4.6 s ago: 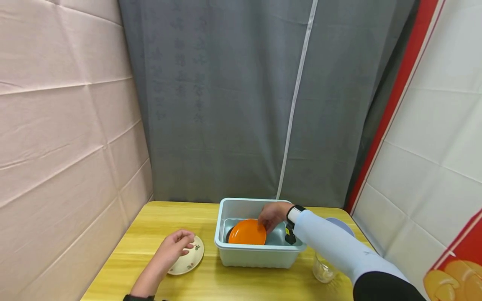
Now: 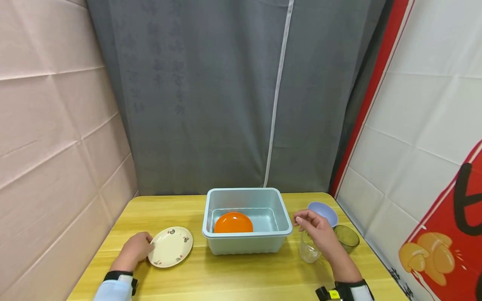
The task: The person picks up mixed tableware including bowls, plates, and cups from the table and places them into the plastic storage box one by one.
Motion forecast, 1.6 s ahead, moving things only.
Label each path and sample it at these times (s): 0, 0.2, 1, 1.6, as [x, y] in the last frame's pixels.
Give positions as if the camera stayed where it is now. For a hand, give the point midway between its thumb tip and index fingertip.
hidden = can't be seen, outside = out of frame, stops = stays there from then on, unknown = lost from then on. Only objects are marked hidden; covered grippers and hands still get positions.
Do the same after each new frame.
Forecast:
cream patterned plate: [170, 247] [170, 246] [163, 238] [166, 227]
left hand: [149, 248] [150, 247] [142, 232] [146, 221]

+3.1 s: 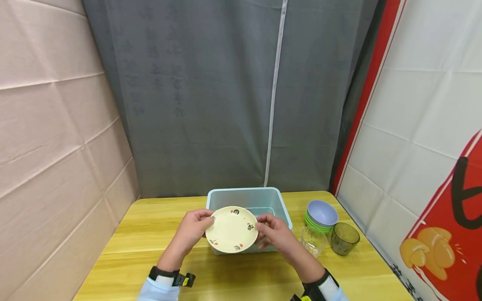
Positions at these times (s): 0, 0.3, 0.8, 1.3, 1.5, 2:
cream patterned plate: [232, 229] [237, 230] [239, 228] [241, 227] [243, 225] [248, 217]
left hand: [214, 219] [220, 220] [222, 219] [220, 217] [212, 215] [195, 217]
right hand: [254, 225] [255, 224] [257, 222] [257, 220] [259, 219] [264, 212]

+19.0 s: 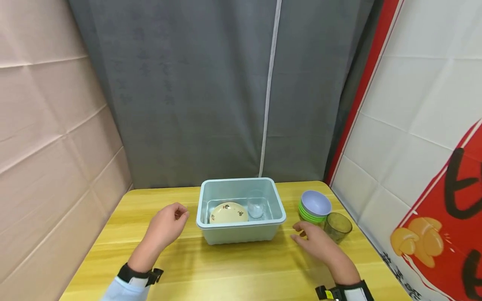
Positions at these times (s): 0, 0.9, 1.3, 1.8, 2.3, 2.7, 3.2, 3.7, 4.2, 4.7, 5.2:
dark green translucent cup: [337, 227] [337, 227] [337, 227] [337, 227] [334, 228] [335, 228] [332, 231] [315, 233] [287, 241] [264, 250] [248, 255]
left hand: [186, 216] [189, 241] [184, 239] [185, 243] [183, 245] [184, 246] [180, 245] [181, 237] [200, 237] [228, 240] [238, 244]
right hand: [292, 236] [294, 238] [326, 219] [350, 216] [351, 222] [352, 224] [349, 225] [328, 226] [300, 232] [274, 238] [257, 243]

